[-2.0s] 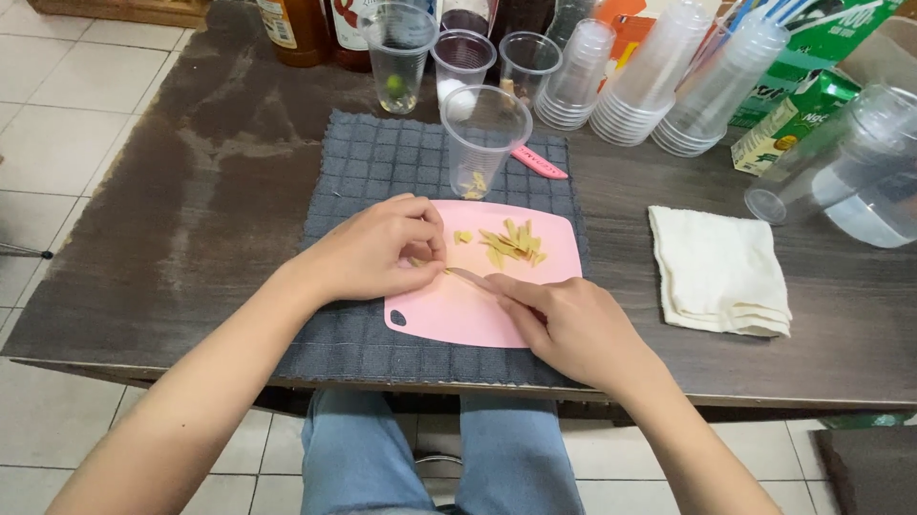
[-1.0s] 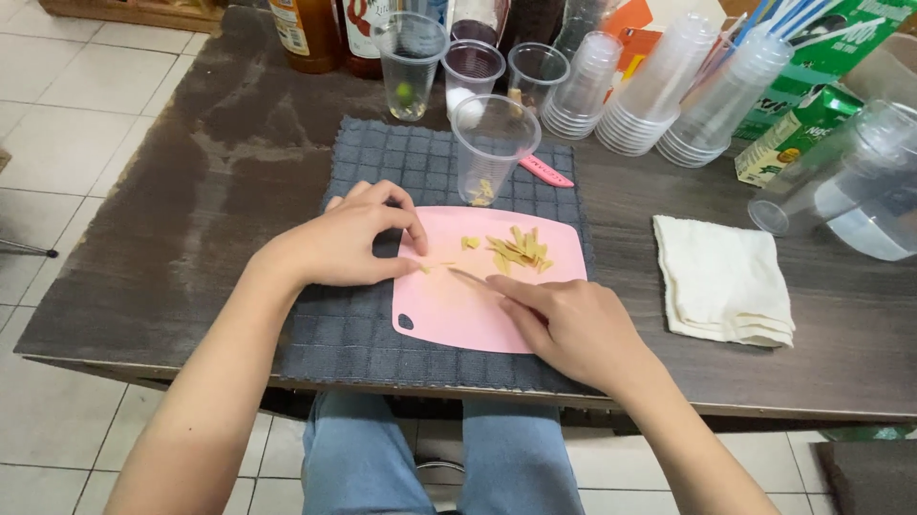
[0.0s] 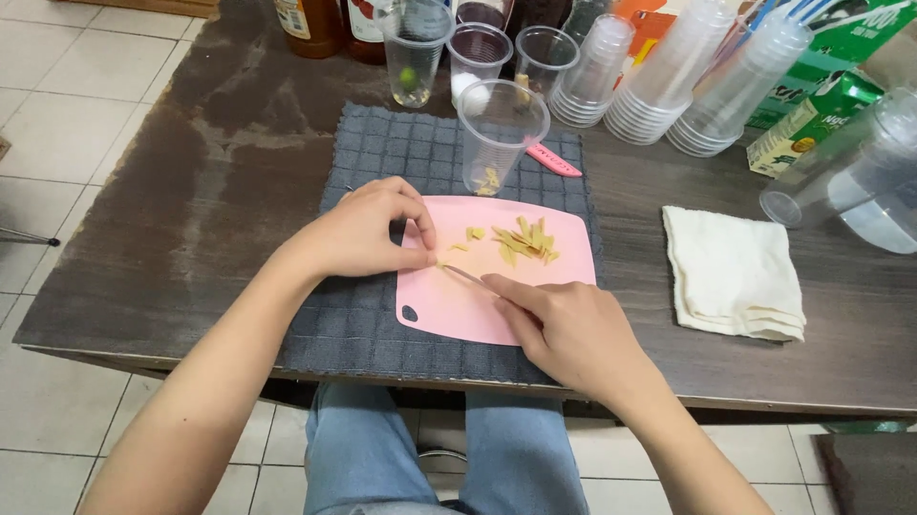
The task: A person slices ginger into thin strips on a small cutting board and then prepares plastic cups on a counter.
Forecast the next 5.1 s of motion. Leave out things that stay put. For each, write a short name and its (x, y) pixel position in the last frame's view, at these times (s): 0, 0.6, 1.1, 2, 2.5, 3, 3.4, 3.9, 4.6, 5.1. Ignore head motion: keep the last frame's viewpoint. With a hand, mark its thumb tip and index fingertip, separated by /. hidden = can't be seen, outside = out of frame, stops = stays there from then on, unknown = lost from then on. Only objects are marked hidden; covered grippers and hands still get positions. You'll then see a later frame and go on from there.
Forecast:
small knife with pink handle: (484, 286) (470, 284) (465, 283) (480, 295) (496, 269) (487, 266) (495, 254) (484, 279) (464, 286) (476, 296)
left hand: (428, 261)/(428, 250) (423, 260)/(419, 235) (424, 263)/(419, 236) (425, 262)/(415, 240) (425, 261)/(418, 235) stops
right hand: (509, 302)/(494, 277) (491, 304)/(477, 279) (484, 306)/(476, 279) (506, 328)/(492, 285) (503, 278)/(491, 258) (506, 290)/(495, 266) (512, 282)/(499, 256) (504, 301)/(494, 276) (479, 309)/(476, 282) (495, 328)/(478, 282)

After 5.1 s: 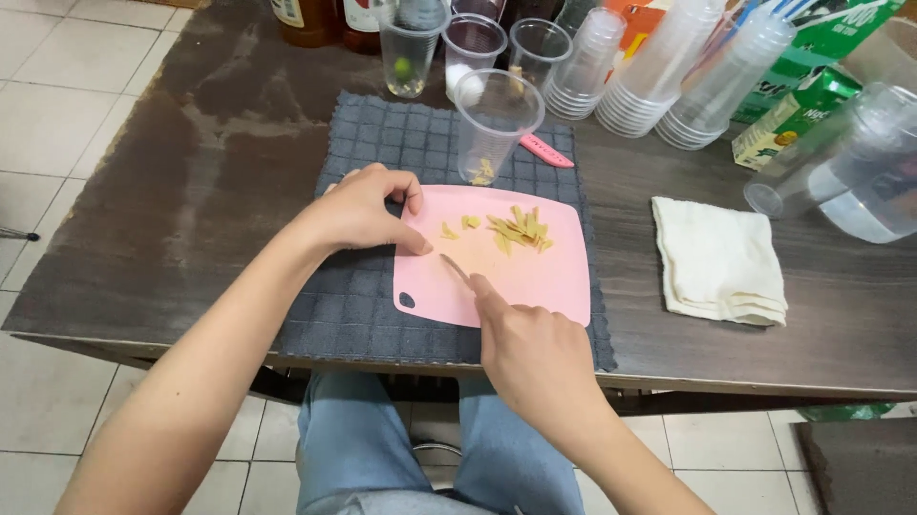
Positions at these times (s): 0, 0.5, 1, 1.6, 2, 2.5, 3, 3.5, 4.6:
small knife with pink handle: (471, 285) (494, 257) (499, 257) (493, 258) (558, 144) (539, 139) (504, 268) (516, 246) (563, 145)
clear plastic cup with ginger strips: (493, 127) (493, 127) (493, 127) (493, 127) (493, 127) (493, 127) (493, 127) (493, 127) (511, 138)
thin ginger slice: (434, 255) (433, 245) (445, 235) (443, 235) (507, 93) (484, 161) hidden hidden hidden
left hand: (421, 250)/(412, 221) (424, 241)/(425, 222) (437, 231)/(429, 223) (437, 224)/(429, 215) (420, 178)/(415, 191) (425, 196)/(427, 198) (437, 255)/(438, 223) (441, 218)/(438, 212) (431, 204)/(433, 207)
right hand: (490, 316)/(473, 271) (504, 271)/(492, 249) (512, 265)/(497, 247) (502, 262)/(487, 253) (558, 167)/(545, 148) (551, 178)/(538, 148) (518, 268)/(498, 257) (537, 250)/(513, 234) (567, 167)/(564, 129)

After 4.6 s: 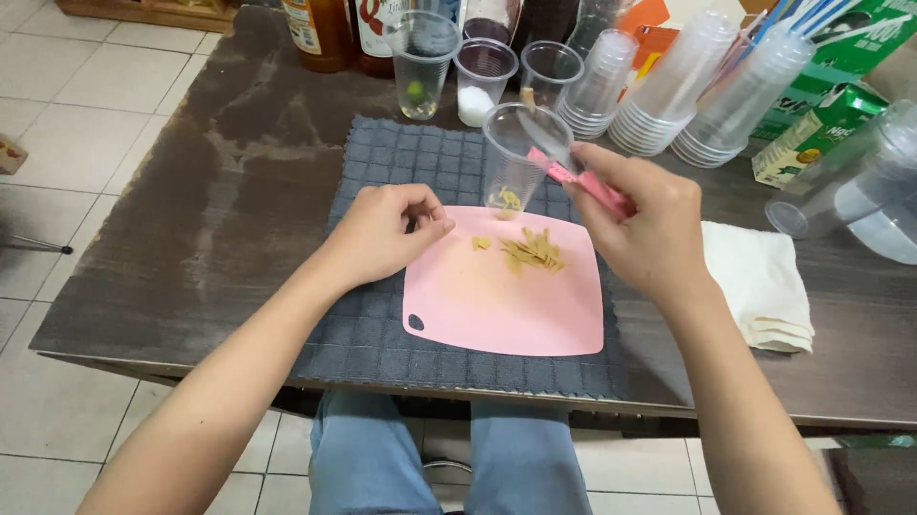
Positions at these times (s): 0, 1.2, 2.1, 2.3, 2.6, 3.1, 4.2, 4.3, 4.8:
small knife with pink handle: (573, 166) (513, 278) (499, 264) (493, 265) (491, 264) (505, 269) (500, 260) stops
small ginger slice: (481, 243) (463, 252) stops
left hand: (441, 225)/(443, 228) (457, 255)/(456, 250) (448, 281)/(451, 261) stops
right hand: (577, 188)/(573, 151) (536, 291)/(520, 273) (521, 286)/(499, 258) (517, 284)/(494, 259) (515, 280)/(492, 257) (530, 285)/(506, 265) (528, 281)/(501, 259) (524, 281)/(499, 259) (521, 274)/(499, 259)

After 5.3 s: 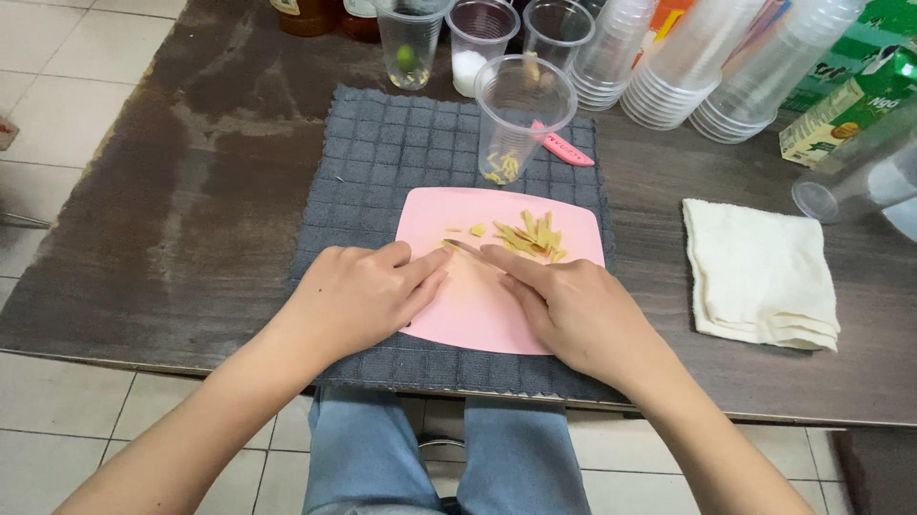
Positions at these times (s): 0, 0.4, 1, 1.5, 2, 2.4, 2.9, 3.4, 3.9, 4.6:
small knife with pink handle: (487, 259) (487, 260) (503, 268) (493, 260) (484, 260) (483, 262) (491, 255) (492, 245) (502, 263) (513, 271)
right hand: (512, 279)/(487, 251) (514, 281)/(488, 256) (532, 292)/(505, 261) (518, 278)/(495, 258) (511, 283)/(487, 255) (514, 286)/(487, 258) (520, 285)/(493, 251) (518, 272)/(497, 248) (513, 266)/(495, 248) (525, 276)/(501, 261)

